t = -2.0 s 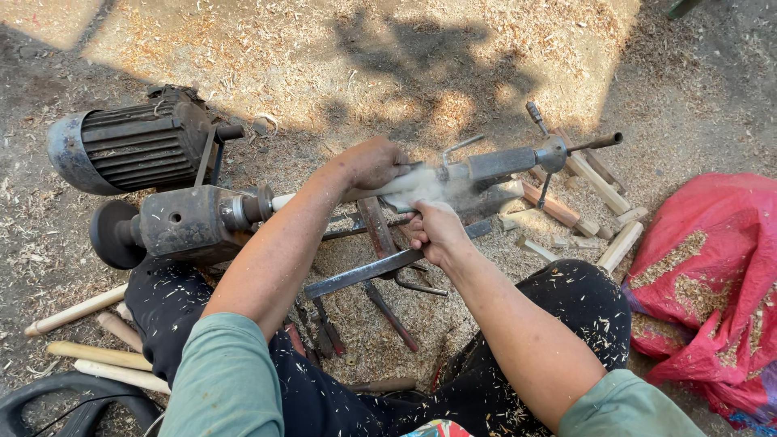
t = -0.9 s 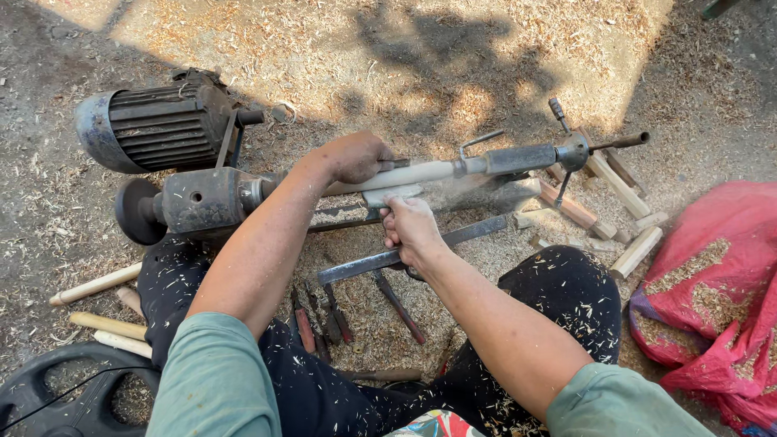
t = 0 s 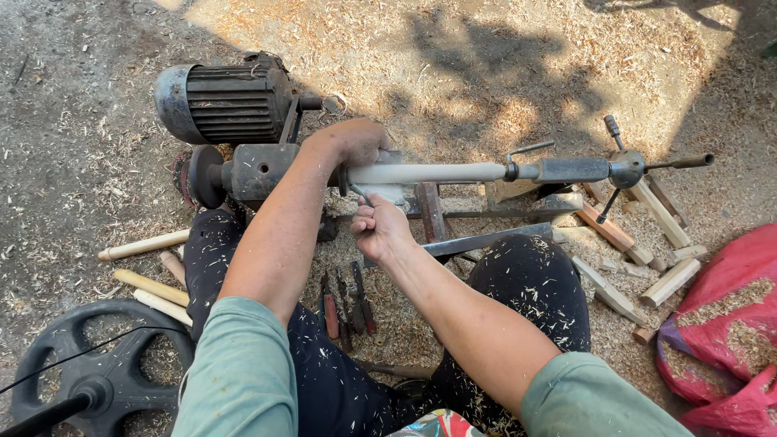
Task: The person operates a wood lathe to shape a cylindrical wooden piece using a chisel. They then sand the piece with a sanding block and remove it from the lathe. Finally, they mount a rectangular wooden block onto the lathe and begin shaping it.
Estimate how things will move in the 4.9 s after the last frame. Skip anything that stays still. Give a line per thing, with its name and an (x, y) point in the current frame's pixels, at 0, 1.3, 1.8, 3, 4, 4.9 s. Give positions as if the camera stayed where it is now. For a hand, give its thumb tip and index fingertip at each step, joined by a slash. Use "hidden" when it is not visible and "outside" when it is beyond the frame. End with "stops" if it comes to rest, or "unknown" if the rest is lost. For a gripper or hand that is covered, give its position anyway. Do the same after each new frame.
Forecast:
pale turned wooden handle: (422, 174) (422, 174) (422, 174) (422, 174) (422, 174) (448, 179)
grey sandpaper sheet: (379, 192) (465, 184) (400, 191) (466, 182) (455, 192) (468, 301)
spoked metal tailstock handwheel: (626, 169) (626, 169) (626, 169) (626, 169) (626, 169) (594, 173)
left hand: (373, 158)/(382, 159) (450, 166)/(451, 169) (406, 167)/(399, 166) (445, 167)/(449, 170) (457, 173)/(449, 172) (403, 183)/(396, 173)
right hand: (371, 193)/(365, 199) (461, 193)/(459, 205) (398, 195)/(393, 207) (458, 191)/(457, 204) (455, 202)/(453, 212) (647, 130)/(651, 142)

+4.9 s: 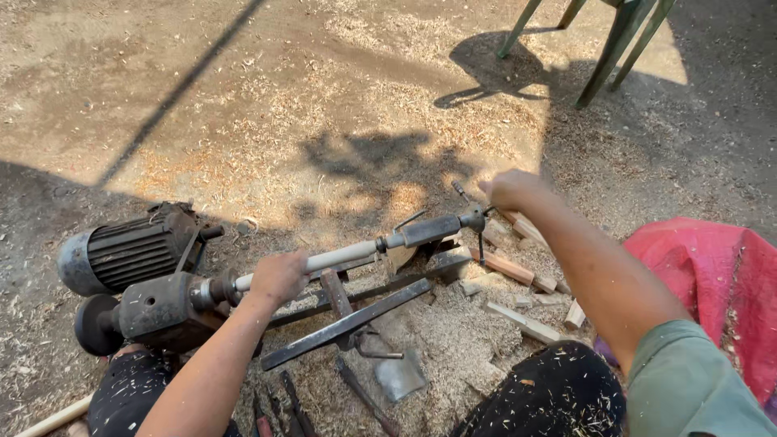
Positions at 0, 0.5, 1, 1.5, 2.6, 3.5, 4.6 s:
pale turned wooden handle: (313, 263) (295, 267) (282, 271) (293, 260) (300, 260) (310, 252) (297, 263)
spoked metal tailstock handwheel: (475, 218) (498, 209) (503, 216) (495, 212) (498, 217) (493, 210) (481, 205)
left hand: (308, 273)/(300, 266) (315, 280)/(305, 271) (302, 277)/(305, 270) (319, 271)/(318, 266) (362, 248)/(362, 245) (330, 265)/(326, 261) (340, 260)/(341, 256)
right hand: (489, 177)/(501, 184) (490, 249)/(494, 248) (521, 226)/(515, 230) (497, 213)/(491, 221) (504, 208)/(499, 213) (499, 201)/(486, 212) (498, 220)/(487, 222)

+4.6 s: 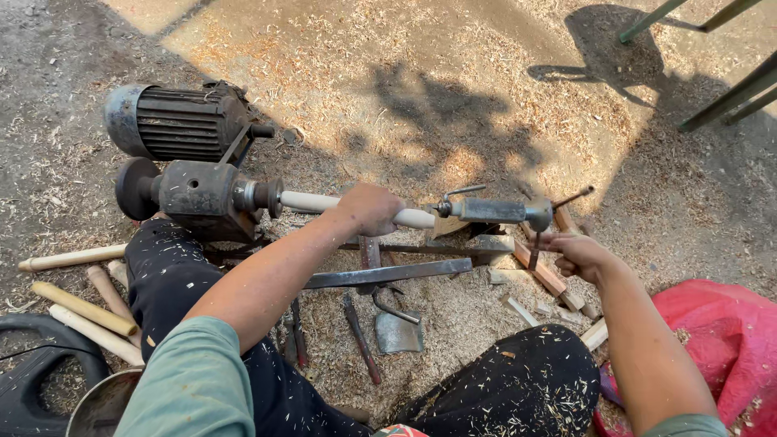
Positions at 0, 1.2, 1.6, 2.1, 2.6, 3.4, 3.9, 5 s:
pale turned wooden handle: (358, 210) (287, 373) (86, 297) (92, 279) (84, 287) stops
reddish rectangular wooden block: hidden hidden hidden hidden hidden (495, 296) (398, 231) (350, 216)
left hand: (390, 220)/(392, 217) (258, 378)/(302, 376) (77, 281)/(108, 281) (116, 273)/(83, 273) (193, 210)/(172, 191) (492, 335)/(489, 306) (397, 247)/(412, 210) (344, 208)/(353, 193)
right hand: (554, 236)/(540, 234) (301, 416)/(294, 432) (385, 378)/(382, 395) (490, 322)/(511, 322) (397, 300)/(416, 306) (493, 325)/(506, 289) (450, 234)/(451, 209) (538, 238)/(523, 239)

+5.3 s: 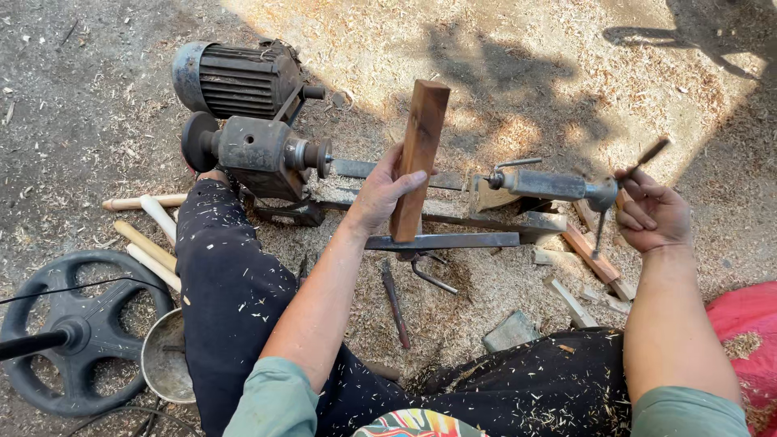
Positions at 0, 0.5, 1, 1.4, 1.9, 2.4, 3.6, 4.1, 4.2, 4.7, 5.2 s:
reddish rectangular wooden block: (419, 160) (399, 139) (401, 165) (408, 172) (397, 167) (396, 167) (392, 167) (385, 164) (388, 167) (383, 168) (379, 165)
spoked metal tailstock handwheel: (602, 193) (608, 195) (594, 188) (598, 191) (598, 193) (598, 195) (597, 194) (592, 200) (587, 200) (586, 199) (589, 194)
left hand: (427, 173)/(417, 139) (402, 159)/(404, 132) (387, 152)/(388, 148) (399, 168)/(389, 167) (392, 161)/(381, 161) (391, 161)/(380, 162) (373, 162)/(375, 159) (368, 164)/(370, 162) (368, 162)/(369, 160) (366, 162)/(368, 160) (361, 160)/(364, 155)
right hand: (651, 189)/(632, 174) (636, 202)/(618, 198) (606, 187)/(592, 182) (640, 183)/(623, 175) (642, 182)/(630, 170) (641, 182)/(628, 169) (623, 191)/(587, 206) (655, 181)/(613, 189) (638, 186)/(608, 190) (631, 188)/(589, 204) (637, 177)/(603, 174)

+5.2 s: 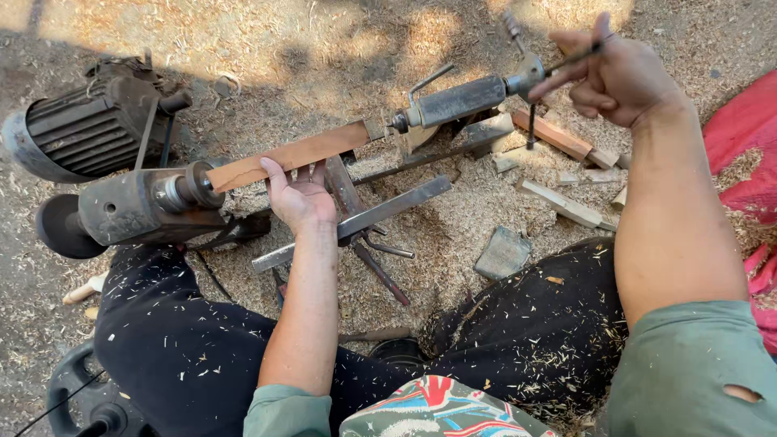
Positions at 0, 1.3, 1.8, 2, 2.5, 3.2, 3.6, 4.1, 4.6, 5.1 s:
spoked metal tailstock handwheel: (531, 78) (532, 59) (529, 80) (532, 78) (533, 85) (530, 72) (529, 91) (531, 79) (530, 82) (539, 87)
left hand: (263, 164)/(270, 151) (266, 156)/(272, 146) (267, 160)/(273, 151) (267, 155)/(272, 147) (267, 152)/(272, 144) (267, 162)/(274, 153) (266, 157)/(271, 150) (266, 157)/(271, 149) (262, 158)/(275, 146) (280, 151)/(291, 141)
right hand: (587, 22)/(549, 35) (576, 13)/(548, 30) outside/(553, 15) (597, 2)/(557, 27) (582, 10)/(551, 38) outside/(555, 13) (580, 12)/(543, 22) (579, 16)/(551, 36) (605, 5)/(568, 3) (614, 49)/(574, 59)

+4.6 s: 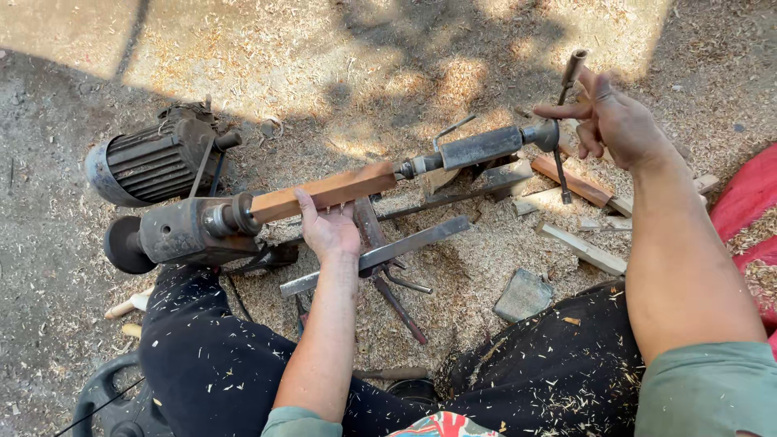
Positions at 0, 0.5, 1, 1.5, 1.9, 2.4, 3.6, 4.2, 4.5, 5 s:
reddish rectangular wooden block: (323, 192) (328, 194) (341, 172) stops
spoked metal tailstock handwheel: (545, 134) (553, 139) (573, 132) (585, 131) (585, 131) (586, 126) (587, 128) (587, 121) (590, 117) (592, 142)
left hand: (295, 197)/(307, 185) (311, 191)/(322, 181) (554, 175)/(529, 132) (556, 137)/(551, 135) (553, 130)/(549, 130) (550, 126)/(547, 126) (555, 133)/(552, 135) (557, 121)/(550, 130) (564, 130)/(556, 135) (563, 140)/(558, 142)
right hand: (613, 69)/(580, 64) (622, 108)/(587, 114) (582, 143)/(560, 154) (525, 36)/(538, 60) (624, 156)/(636, 151) (559, 126)/(554, 131) (575, 29)/(583, 53) (616, 161)/(614, 165) (612, 39)/(614, 60) (514, 127)/(525, 136)

